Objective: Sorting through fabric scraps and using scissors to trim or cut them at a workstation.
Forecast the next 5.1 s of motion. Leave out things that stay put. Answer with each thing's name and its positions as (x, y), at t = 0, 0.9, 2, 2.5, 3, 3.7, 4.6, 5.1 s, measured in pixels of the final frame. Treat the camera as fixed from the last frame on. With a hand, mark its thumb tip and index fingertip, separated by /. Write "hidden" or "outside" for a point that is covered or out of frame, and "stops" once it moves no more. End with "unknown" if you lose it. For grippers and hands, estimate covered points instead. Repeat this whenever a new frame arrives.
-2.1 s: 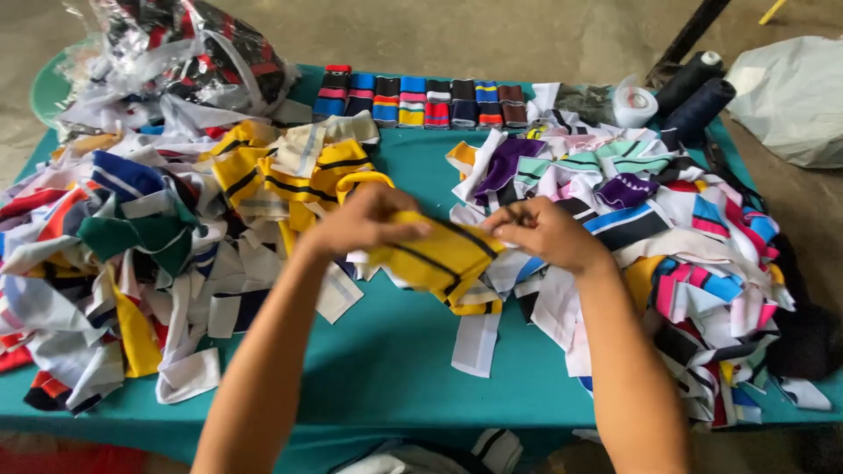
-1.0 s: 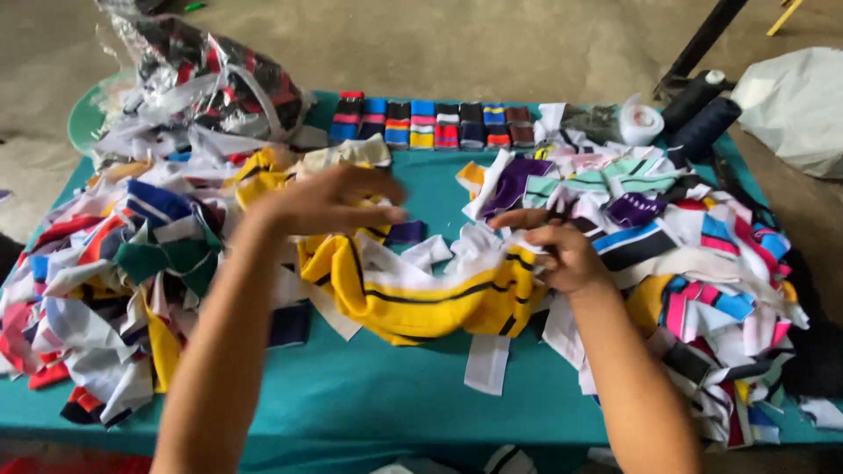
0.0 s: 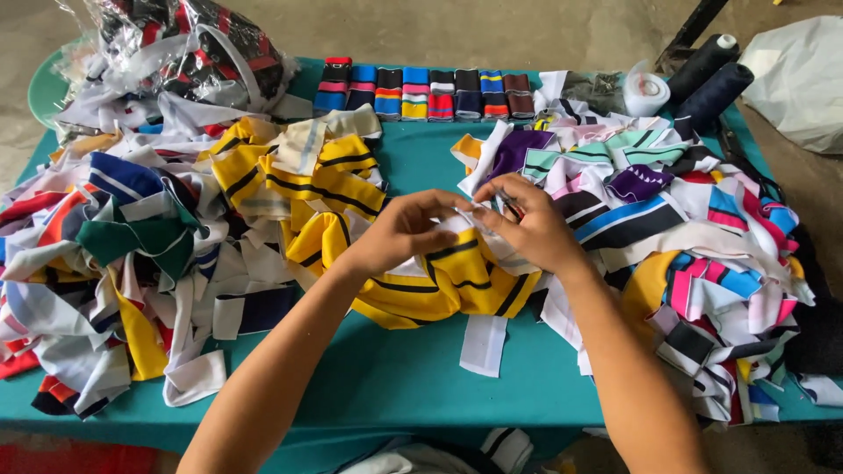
small black thread snips with red handle: (510, 207) (487, 216) (481, 208) (482, 209) (483, 210) hidden hidden hidden
left hand: (460, 236)/(474, 205) (448, 227)/(461, 194) (447, 235)/(464, 201) (446, 240)/(465, 206) (445, 241)/(465, 204) (446, 251)/(467, 223) (443, 258)/(468, 226) (444, 261)/(468, 227)
right hand: (471, 209)/(472, 195) (487, 202)/(498, 234) (470, 208)/(485, 232) (466, 212)/(485, 235) (474, 215)/(494, 239) (467, 217)/(483, 240) (462, 225)/(491, 248) (461, 228)/(498, 248)

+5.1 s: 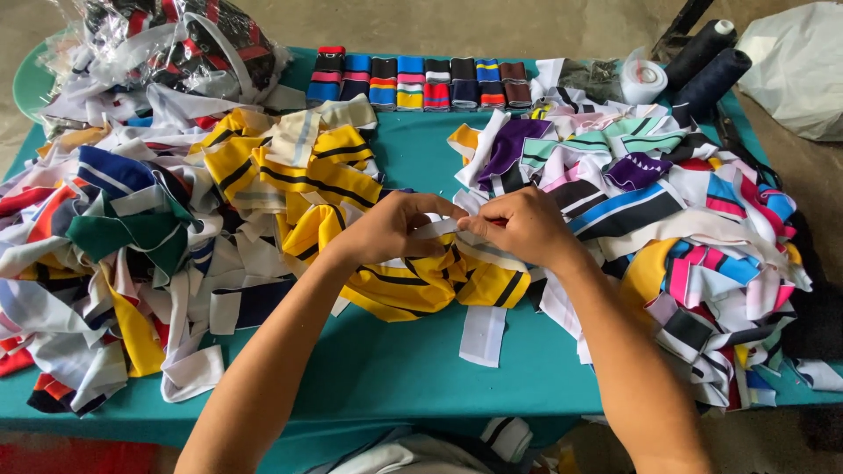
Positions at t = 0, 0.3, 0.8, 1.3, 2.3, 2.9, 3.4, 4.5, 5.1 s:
left hand: (443, 252)/(467, 218) (445, 253)/(469, 213) (444, 253)/(471, 211) (445, 254)/(472, 212) (445, 262)/(478, 217) (444, 262)/(477, 216) (444, 263)/(477, 214) (443, 259)/(474, 205) (437, 249)/(466, 190)
right hand: (460, 220)/(497, 239) (464, 216)/(494, 241) (465, 212)/(492, 237) (465, 216)/(487, 239) (461, 223)/(489, 242) (458, 228)/(490, 246) (458, 228)/(488, 247) (451, 229)/(480, 249) (471, 226)/(495, 247)

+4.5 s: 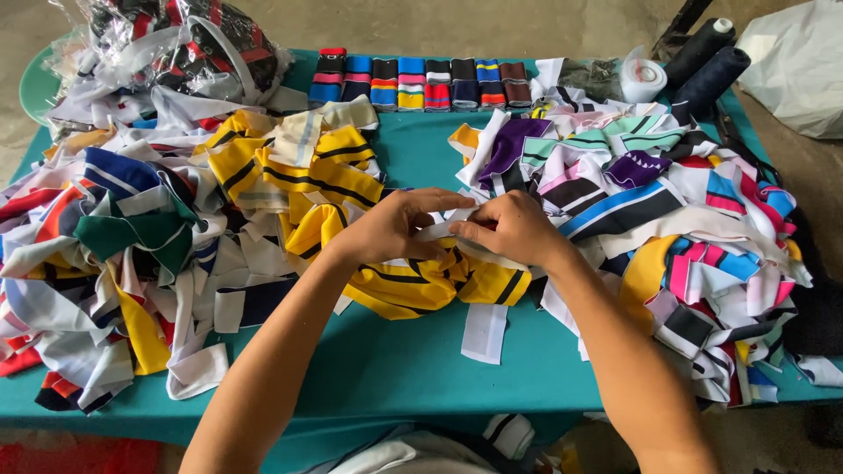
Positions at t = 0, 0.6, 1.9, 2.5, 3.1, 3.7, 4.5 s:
yellow fabric strip with black stripes and white edge: (432, 274) (429, 271) (442, 201) (438, 216) (436, 208) (445, 211) (450, 232)
small black thread snips with red handle: hidden hidden (543, 150) (494, 189) (482, 194) (490, 195) (478, 209)
left hand: (444, 256)/(475, 203) (438, 246)/(467, 188) (397, 159)/(396, 158) (422, 162)/(434, 188) (431, 198)/(415, 157) (441, 200)/(444, 136) (453, 190)/(455, 203)
right hand: (452, 227)/(481, 247) (472, 223)/(496, 244) (514, 161)/(514, 162) (469, 197)/(483, 204) (451, 207)/(463, 214) (453, 203)/(459, 206) (454, 233)/(446, 226)

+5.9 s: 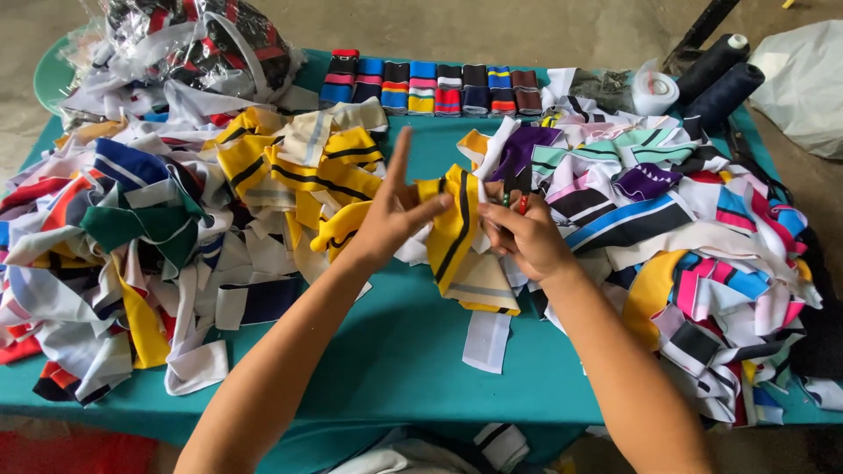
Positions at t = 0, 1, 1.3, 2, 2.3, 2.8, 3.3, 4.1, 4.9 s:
yellow fabric strip with black stripes and white edge: (448, 224) (451, 233) (452, 236) (511, 190) (504, 177) (472, 221) (436, 265) stops
small black thread snips with red handle: (514, 200) (515, 198) (517, 200) hidden hidden hidden (491, 213) (502, 198) (485, 219)
left hand: (452, 201)/(405, 125) (466, 231)/(457, 228) (462, 227)/(450, 203) (406, 207)/(408, 201) (337, 136)/(346, 108) (348, 132)/(345, 111) (458, 241)/(472, 203) (451, 225)/(474, 204) (452, 228)/(470, 199)
right hand: (479, 207)/(478, 215) (484, 218)/(472, 206) (486, 216)/(478, 216) (622, 144)/(614, 148) (629, 139)/(623, 141) (575, 146)/(568, 152) (469, 229)/(475, 238) (485, 207)/(477, 211) (486, 209)/(501, 241)

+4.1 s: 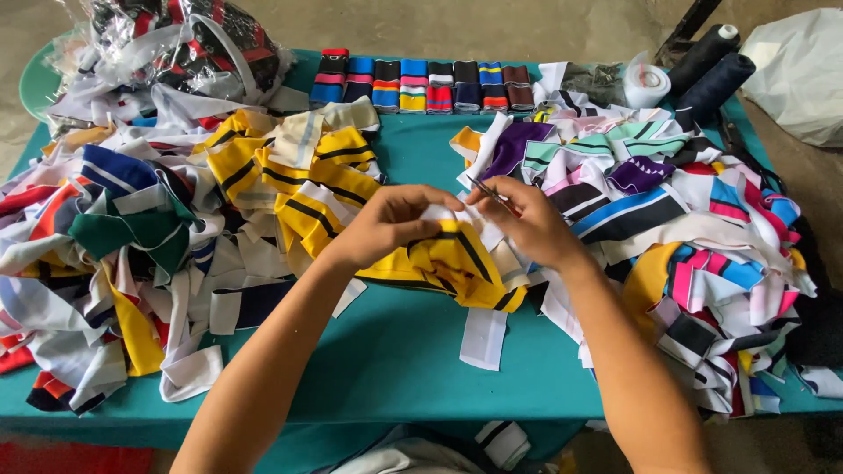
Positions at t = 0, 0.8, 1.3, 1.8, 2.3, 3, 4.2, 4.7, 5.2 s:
small black thread snips with red handle: (495, 196) (478, 217) (479, 210) hidden hidden hidden hidden hidden hidden
left hand: (445, 224)/(466, 203) (446, 227)/(462, 198) (448, 238)/(470, 204) (447, 245)/(470, 212) (444, 254)/(470, 220) (446, 258)/(473, 221) (446, 260)/(475, 223) stops
right hand: (478, 206)/(470, 209) (479, 207)/(495, 238) (480, 203)/(494, 231) (467, 215)/(493, 242) (463, 218)/(494, 250) (466, 221)/(494, 254) (467, 221)/(495, 255) (463, 224)/(494, 256) (463, 227)/(497, 257)

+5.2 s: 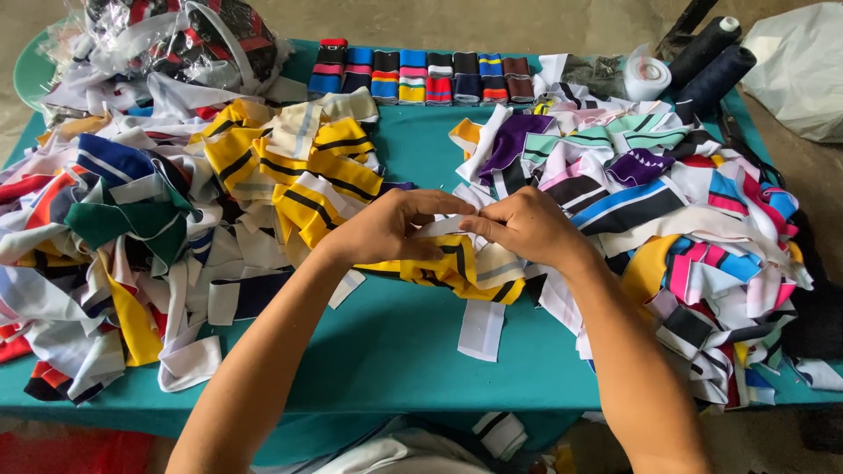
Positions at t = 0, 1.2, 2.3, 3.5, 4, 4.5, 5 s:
yellow fabric strip with black stripes and white edge: (435, 265) (434, 265) (453, 244) (455, 160) (448, 208) (443, 214) (446, 220)
small black thread snips with red handle: hidden hidden (513, 179) (572, 161) (508, 188) (522, 181) (507, 186)
left hand: (444, 254)/(478, 210) (443, 255)/(477, 202) (436, 238)/(445, 211) (370, 125)/(362, 108) (434, 153)/(436, 178) (412, 161)/(410, 186) (429, 183)/(425, 164)
right hand: (463, 217)/(497, 247) (459, 218)/(487, 250) (480, 192)/(478, 194) (562, 134)/(559, 158) (473, 194)/(481, 209) (496, 179)/(489, 200) (476, 180)/(471, 197)

